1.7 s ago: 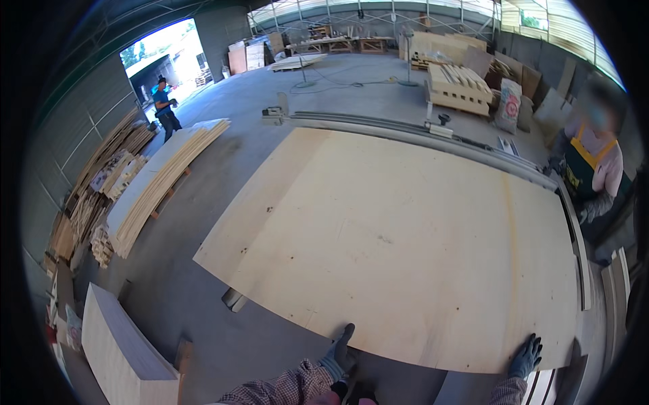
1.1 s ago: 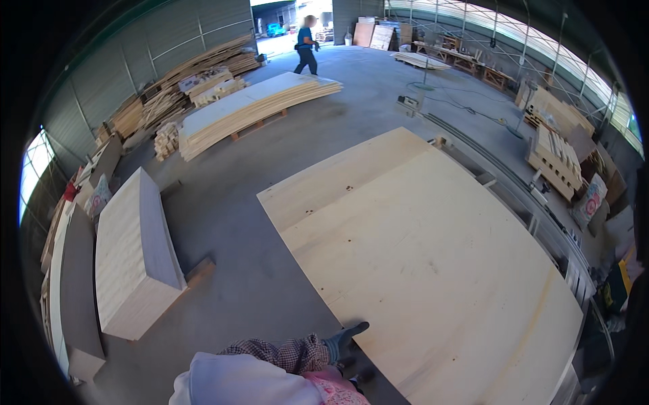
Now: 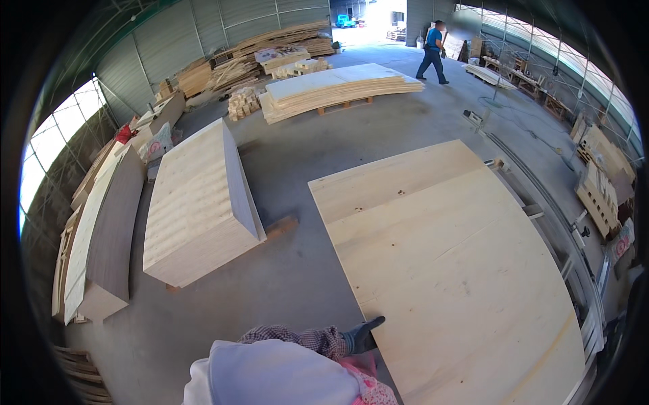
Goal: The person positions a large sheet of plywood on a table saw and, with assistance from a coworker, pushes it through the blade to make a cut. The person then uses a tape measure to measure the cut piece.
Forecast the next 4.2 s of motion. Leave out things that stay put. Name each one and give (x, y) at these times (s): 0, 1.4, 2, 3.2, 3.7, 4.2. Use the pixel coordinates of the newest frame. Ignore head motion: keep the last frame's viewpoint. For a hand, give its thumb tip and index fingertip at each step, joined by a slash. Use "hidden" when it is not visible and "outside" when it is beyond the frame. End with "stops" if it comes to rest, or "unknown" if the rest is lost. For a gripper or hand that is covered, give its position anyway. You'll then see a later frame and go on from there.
large plywood sheet: (461, 278) (449, 397) outside outside outside outside
left hand: (387, 317)/(393, 324) (310, 347)/(326, 343) (313, 394)/(331, 390) outside outside outside

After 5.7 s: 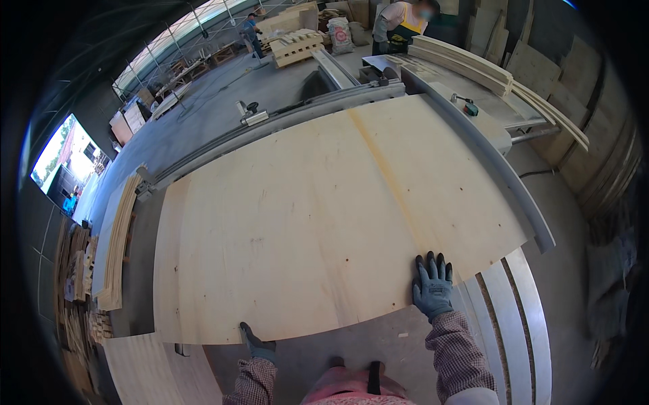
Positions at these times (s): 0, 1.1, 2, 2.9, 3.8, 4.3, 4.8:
large plywood sheet: (319, 221) (288, 210) (272, 175) (284, 142) (265, 127) (241, 137) (227, 146)
left hand: (240, 323)/(251, 314) (227, 305)/(239, 297) (219, 257)/(230, 253) (226, 209)/(234, 209) (227, 184)/(234, 183) (222, 195)/(228, 198) (221, 202)/(230, 203)

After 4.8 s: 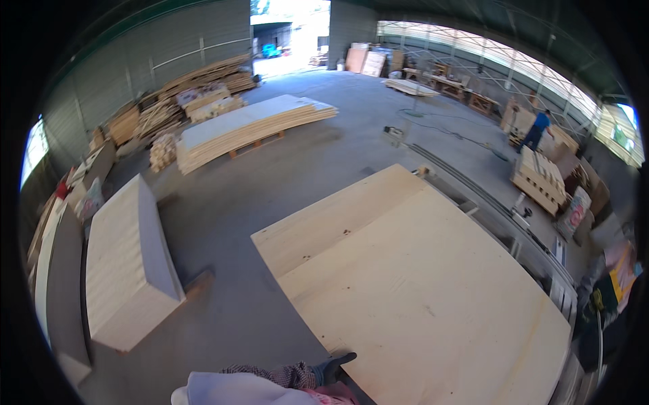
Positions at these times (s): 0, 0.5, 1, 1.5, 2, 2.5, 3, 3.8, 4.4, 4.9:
large plywood sheet: (426, 299) (409, 301) (374, 328) (412, 374) (412, 362) (427, 364) (446, 371) (456, 370) (468, 379) (471, 389)
left hand: (352, 354)/(358, 356) (354, 364)/(361, 365) (314, 387)/(324, 390) (223, 364)/(249, 364) unknown

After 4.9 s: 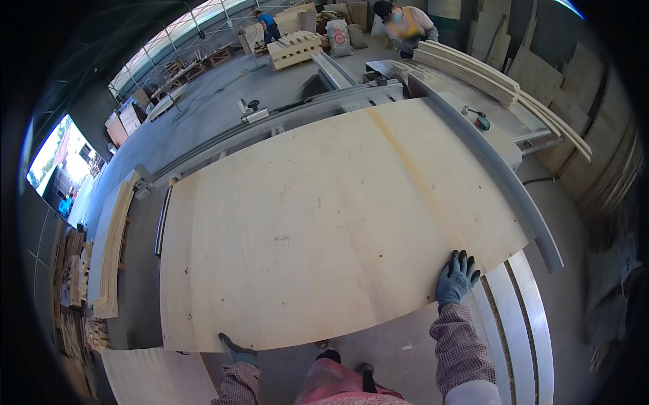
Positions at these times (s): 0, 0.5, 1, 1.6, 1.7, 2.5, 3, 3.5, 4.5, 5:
large plywood sheet: (330, 225) (323, 223) (312, 229) (310, 229) (310, 229) (318, 235) (322, 236) (325, 241) (287, 253) (286, 257)
left hand: (218, 334)/(229, 328) (221, 332)/(230, 325) (222, 330)/(228, 324) (268, 329)/(279, 322) (276, 325)/(286, 318) (271, 327)/(278, 322) (266, 325)/(274, 320) (261, 327)/(272, 322) (258, 342)/(262, 340) (269, 339)/(273, 338)
right hand: (448, 265)/(456, 252) (448, 263)/(456, 250) (447, 262)/(455, 249) (447, 262)/(455, 250) (447, 262)/(455, 249) (441, 267)/(450, 255) (436, 269)/(445, 257) (434, 272)/(443, 260) (421, 311)/(434, 297) unknown

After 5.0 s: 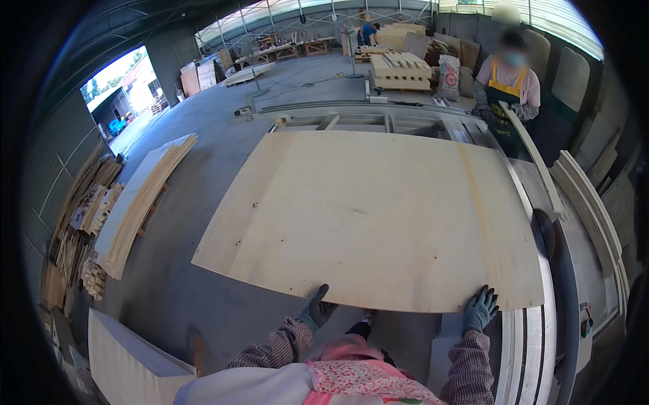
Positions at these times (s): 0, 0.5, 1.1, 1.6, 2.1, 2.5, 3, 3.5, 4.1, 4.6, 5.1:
large plywood sheet: (377, 213) (374, 230) (380, 290) (382, 342) (389, 368) (399, 362) (415, 356) (417, 353) (411, 345) (410, 345) (407, 332)
left hand: (324, 289)/(327, 290) (324, 313)/(332, 312) (259, 380)/(279, 374) unknown

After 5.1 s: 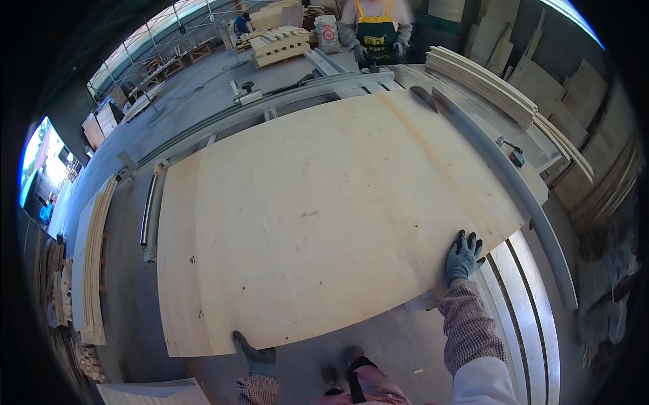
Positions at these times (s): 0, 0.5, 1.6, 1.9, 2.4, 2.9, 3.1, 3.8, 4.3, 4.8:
large plywood sheet: (330, 211) (330, 208) (341, 210) (341, 214) (324, 215) (299, 217) (293, 225) (298, 231) (300, 228) (303, 227)
left hand: (233, 332)/(245, 319) (234, 329)/(243, 315) (229, 326)/(239, 313) (230, 329)/(242, 316) (236, 330)/(247, 320) (240, 335)/(250, 326) (242, 339)/(250, 330) (241, 345)/(251, 335) (220, 354)/(233, 337) (213, 343)/(227, 330)

